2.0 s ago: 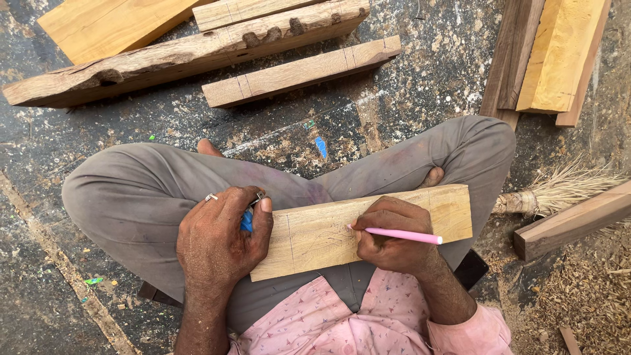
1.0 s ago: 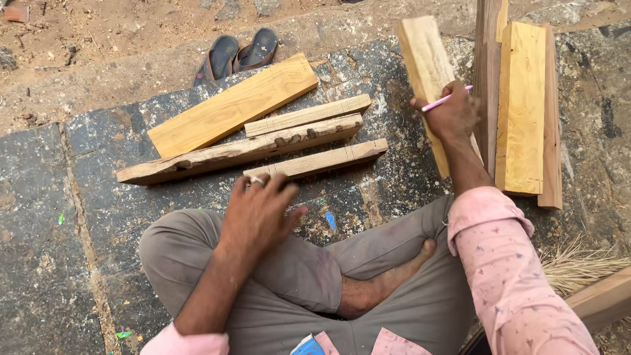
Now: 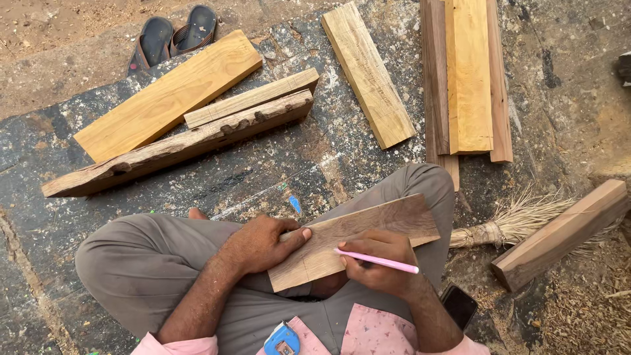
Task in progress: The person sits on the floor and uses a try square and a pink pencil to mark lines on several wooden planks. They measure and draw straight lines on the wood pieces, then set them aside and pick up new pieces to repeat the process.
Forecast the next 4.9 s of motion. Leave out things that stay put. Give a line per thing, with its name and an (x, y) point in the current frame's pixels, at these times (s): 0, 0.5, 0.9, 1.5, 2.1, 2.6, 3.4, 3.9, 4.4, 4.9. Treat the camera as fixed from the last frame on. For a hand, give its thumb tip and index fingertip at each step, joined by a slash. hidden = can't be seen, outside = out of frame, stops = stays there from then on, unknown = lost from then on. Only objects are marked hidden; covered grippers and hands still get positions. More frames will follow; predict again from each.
pink pencil: (378, 260) (364, 261) (367, 256) (373, 256) (373, 258) (374, 258) (371, 257) (370, 258) (371, 258) (377, 259)

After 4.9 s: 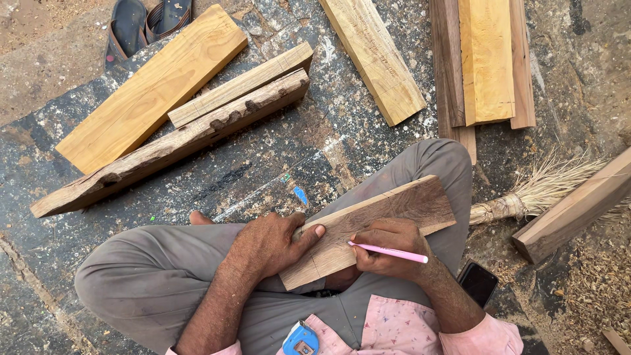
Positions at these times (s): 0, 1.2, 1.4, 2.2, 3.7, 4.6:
pink pencil: (388, 251) (386, 253) (388, 255) (367, 231) (385, 65) (412, 68)
pale yellow wooden plank: (372, 53) (372, 53) (372, 53) (372, 53) (372, 53) (358, 42)
brown wooden plank: (366, 231) (365, 231) (365, 232) (336, 224) (366, 49) (400, 43)
left hand: (322, 229)/(301, 230) (321, 230)/(301, 230) (322, 229)/(302, 229) (287, 213)/(273, 207) (357, 127)/(340, 115) (328, 132)/(312, 108)
right hand: (356, 247)/(355, 239) (356, 248)/(354, 240) (358, 248)/(356, 240) (353, 253)/(365, 225) (354, 82)/(389, 56) (391, 57)/(402, 65)

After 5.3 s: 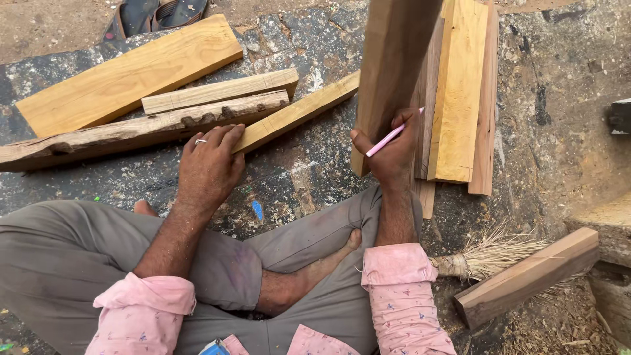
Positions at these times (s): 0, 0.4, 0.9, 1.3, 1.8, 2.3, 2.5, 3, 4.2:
pink pencil: (393, 133) (337, 172) (326, 189) (325, 201) (389, 208) (340, 141) (337, 141) (339, 145) (371, 146)
pale yellow wooden plank: (296, 112) (309, 120) (309, 120) (309, 120) (295, 126) (322, 112) (323, 109) (324, 113) (363, 117)
brown wooden plank: (394, 74) (299, 153) (281, 172) (254, 180) (354, 177) (330, 138) (330, 133) (331, 130) (383, 124)
left hand: (241, 155)/(237, 123) (204, 185)/(210, 161) (203, 200)/(195, 166) (178, 175)/(178, 139) (242, 172)/(221, 131) (272, 156)/(257, 139) (275, 157)/(266, 139) (283, 193)/(270, 134) (346, 192)/(331, 152)
right hand: (353, 129)/(393, 119) (324, 179)/(332, 166) (297, 192)/(320, 185) (285, 210)/(321, 198) (361, 180)/(385, 189) (321, 132)/(347, 135) (318, 126)/(342, 136) (328, 124)/(347, 132) (344, 132)/(373, 142)

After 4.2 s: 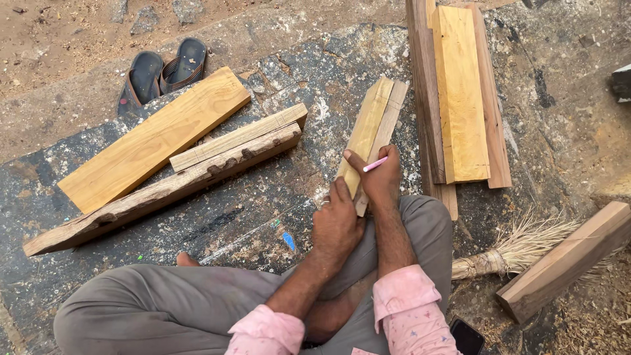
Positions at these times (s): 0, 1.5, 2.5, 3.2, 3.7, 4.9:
pink pencil: (376, 164) (437, 154) (306, 157) (345, 171) (420, 282) (375, 328)
pale yellow wooden plank: (363, 137) (377, 122) stops
brown wooden plank: (384, 141) (398, 107) stops
short pale wooden plank: (239, 137) (239, 137) (233, 141) (238, 139) (306, 248) (340, 282)
left hand: (361, 212)/(339, 177) (170, 178)/(142, 166) (176, 169)/(164, 179) (147, 181)/(132, 183) (209, 250)/(216, 255) (264, 261)/(269, 273)
right hand: (347, 156)/(377, 159) (428, 129)/(440, 139) (293, 141)/(301, 113) (327, 147)/(341, 107) (399, 251)/(405, 227) (344, 307)/(343, 305)

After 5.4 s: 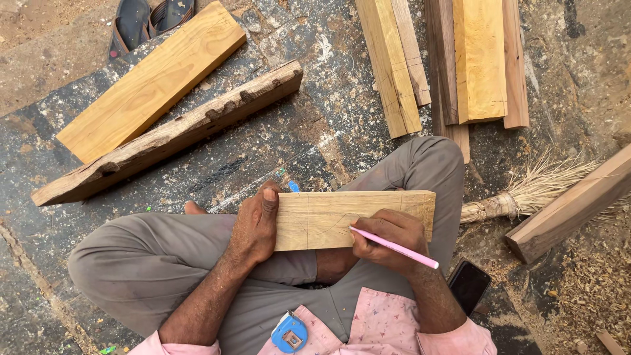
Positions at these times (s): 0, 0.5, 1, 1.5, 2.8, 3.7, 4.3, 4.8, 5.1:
pink pencil: (394, 248) (394, 244) (398, 248) (437, 240) (408, 154) (308, 153) stops
short pale wooden plank: (351, 220) (354, 219) (353, 220) (348, 222) (347, 76) (244, 144) (246, 149) stops
long rough-edged plank: (170, 133) (170, 133) (170, 133) (170, 133) (196, 183) (185, 179) stops
left hand: (270, 191)/(280, 206) (273, 192)/(283, 206) (273, 192)/(282, 206) (286, 195)/(286, 200) (195, 191)/(200, 179) (194, 188)/(194, 167) (193, 193)/(194, 157) (192, 182)/(195, 157) (195, 183)/(197, 158)
right hand: (356, 229)/(356, 223) (360, 224)/(359, 216) (363, 228)/(364, 223) (393, 208)/(398, 194) (370, 119)/(401, 127) (278, 160)/(270, 133) (279, 154)/(271, 138) (278, 154)/(278, 144) (281, 151)/(280, 143)

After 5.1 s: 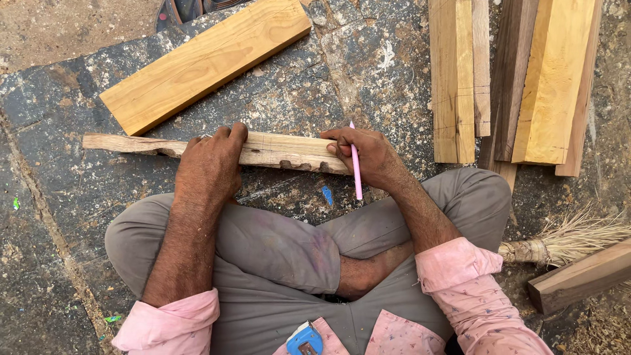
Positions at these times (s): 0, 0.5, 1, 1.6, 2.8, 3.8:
pink pencil: (355, 162) (406, 168) (404, 175) (412, 170) (390, 284) (404, 273)
short pale wooden plank: (298, 144) (312, 144) (315, 143) stops
long rough-edged plank: (219, 154) (236, 154) (237, 153) (236, 160) (233, 252) (228, 256)
left hand: (232, 164)/(239, 138) (233, 157)/(241, 137) (234, 157)/(241, 137) (219, 164)/(217, 158) (248, 275)/(251, 255) (250, 277)/(251, 257)
right hand: (329, 149)/(328, 139) (384, 151)/(407, 155) (380, 160)/(404, 163) (393, 156)/(411, 163) (363, 287)/(357, 283) (370, 274)/(367, 272)

